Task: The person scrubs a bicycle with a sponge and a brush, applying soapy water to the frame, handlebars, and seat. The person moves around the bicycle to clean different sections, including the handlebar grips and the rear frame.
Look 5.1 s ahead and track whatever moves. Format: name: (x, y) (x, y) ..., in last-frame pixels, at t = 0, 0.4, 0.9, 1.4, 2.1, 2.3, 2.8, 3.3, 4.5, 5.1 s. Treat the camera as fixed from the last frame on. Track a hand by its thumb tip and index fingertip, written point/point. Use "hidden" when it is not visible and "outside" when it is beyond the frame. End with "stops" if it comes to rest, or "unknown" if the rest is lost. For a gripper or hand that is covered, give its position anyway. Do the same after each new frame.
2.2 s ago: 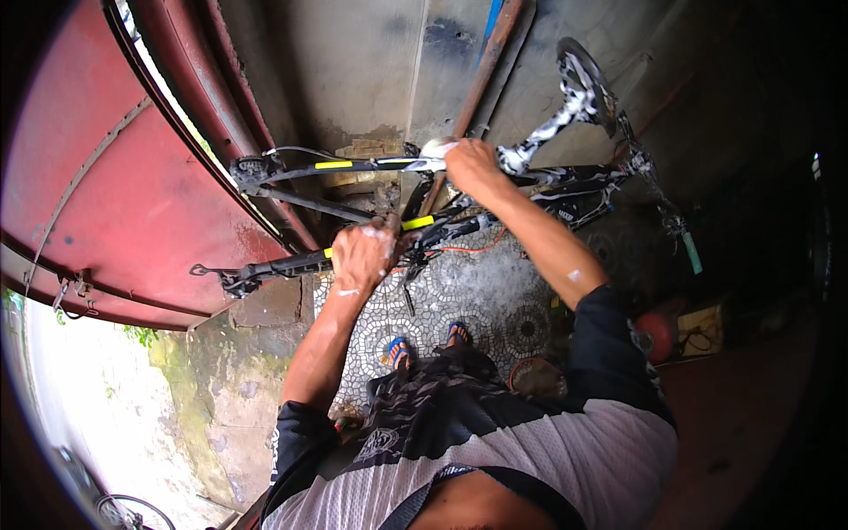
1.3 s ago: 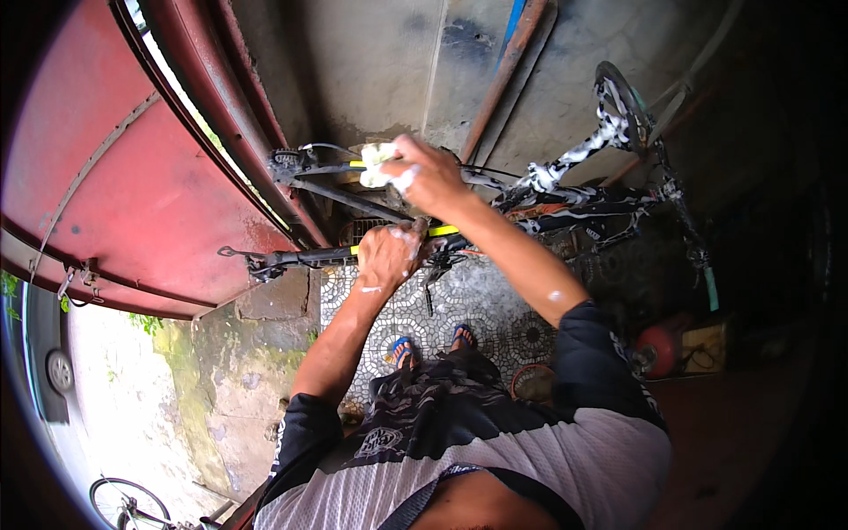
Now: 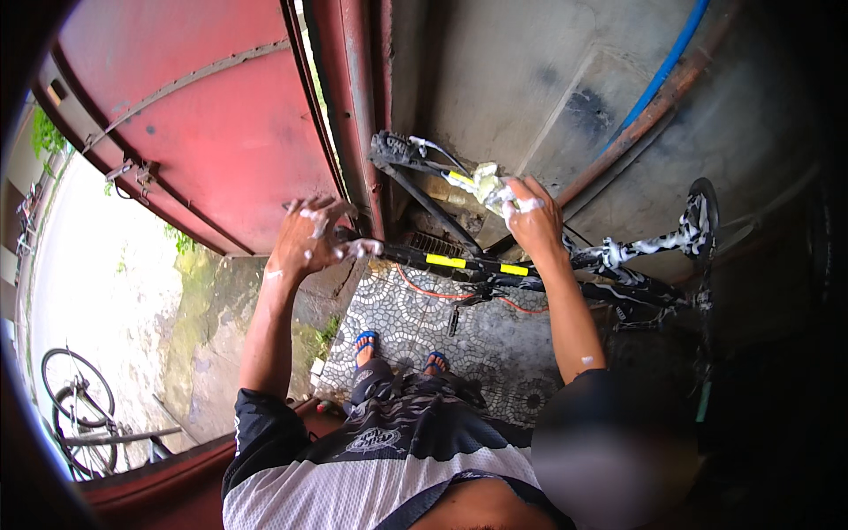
soapy yellow sponge: (488, 185) (411, 188) (383, 126) (438, 146) (400, 149) (404, 138) (414, 111) (470, 114) (485, 142) (466, 222)
black and yellow bicycle frame: (572, 265) (535, 260) (482, 232) (465, 229) (482, 227) (482, 228) (491, 228) (523, 243) (538, 238) (551, 257)
left hand: (366, 246)/(352, 215) (367, 252)/(361, 226) (376, 227)/(375, 203) (372, 214)/(366, 193) (368, 215)/(364, 195) (374, 216)/(367, 193) (375, 213)/(366, 192) (369, 226)/(362, 201) (379, 229)/(373, 206) (376, 227)/(367, 209)
right hand: (509, 202)/(509, 185) (420, 208)/(431, 172) (401, 145)/(403, 143) (434, 159)/(434, 148) (409, 159)/(409, 153) (414, 153)/(412, 146) (429, 144)/(424, 135) (455, 127)/(452, 108) (494, 160)/(492, 139) (469, 230)/(475, 221)

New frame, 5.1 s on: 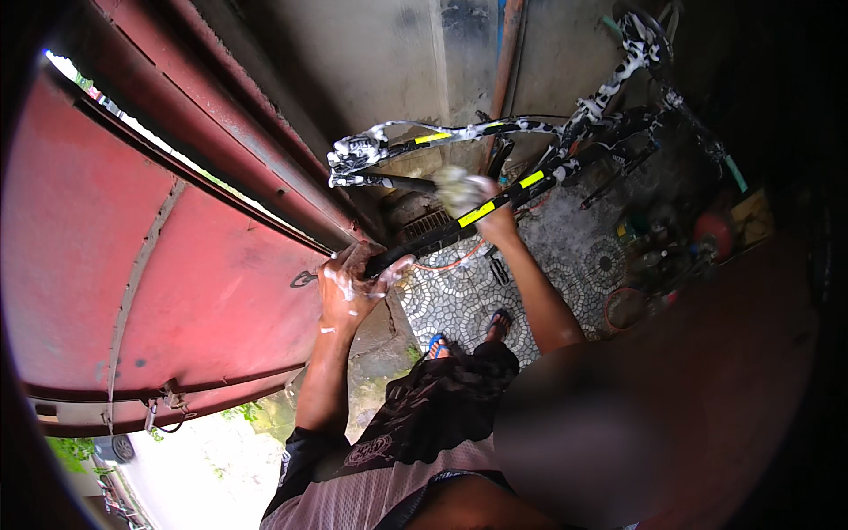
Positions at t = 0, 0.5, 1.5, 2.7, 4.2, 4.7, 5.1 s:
soapy yellow sponge: (456, 188) (380, 196) (468, 201) (315, 200) (381, 223) (380, 187) (381, 179)
black and yellow bicycle frame: (556, 156) (561, 150) (563, 149) (569, 146) (567, 150) (571, 148) (574, 149)
left hand: (400, 263)/(378, 256) (402, 272)/(380, 268) (394, 279)/(379, 271) (398, 289)/(377, 276) (397, 291)/(380, 272) (393, 282)/(379, 265) (400, 271)/(381, 260)
right hand: (465, 193)/(462, 181) (393, 206)/(387, 194) (474, 209)/(475, 202) (356, 185)/(346, 187) (388, 229)/(380, 213) (387, 197)/(377, 182) (398, 188)/(390, 173)

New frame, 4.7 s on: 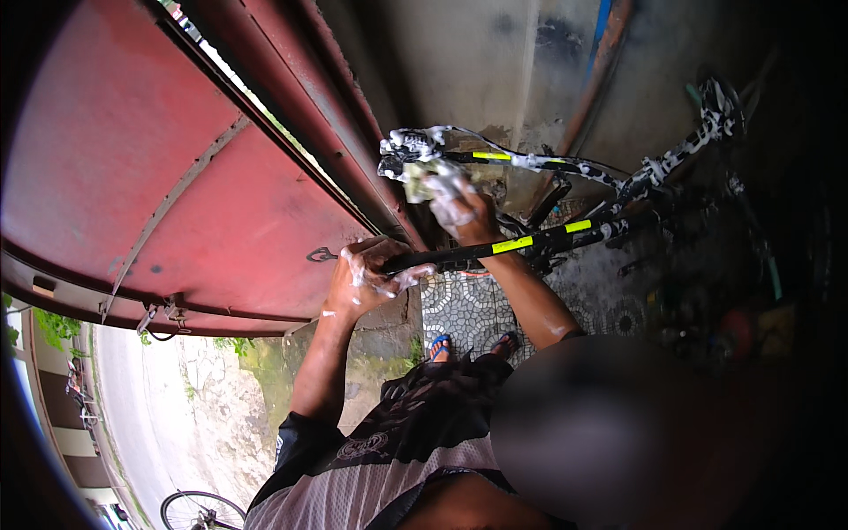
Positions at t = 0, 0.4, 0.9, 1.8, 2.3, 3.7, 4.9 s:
soapy yellow sponge: (427, 180) (430, 174) (564, 259) (455, 256) (472, 244) (592, 184) (521, 178)
left hand: (408, 274)/(400, 254) (419, 265)/(404, 249) (431, 289)/(414, 262) (455, 280)/(445, 236) (439, 265)/(436, 248) (424, 266)/(426, 255) (438, 300)/(437, 276)
right hand: (430, 192)/(426, 175) (444, 187)/(440, 170) (564, 258)/(570, 248) (471, 258)/(470, 249) (493, 247)/(494, 228) (599, 192)/(598, 184) (499, 167)/(498, 168)

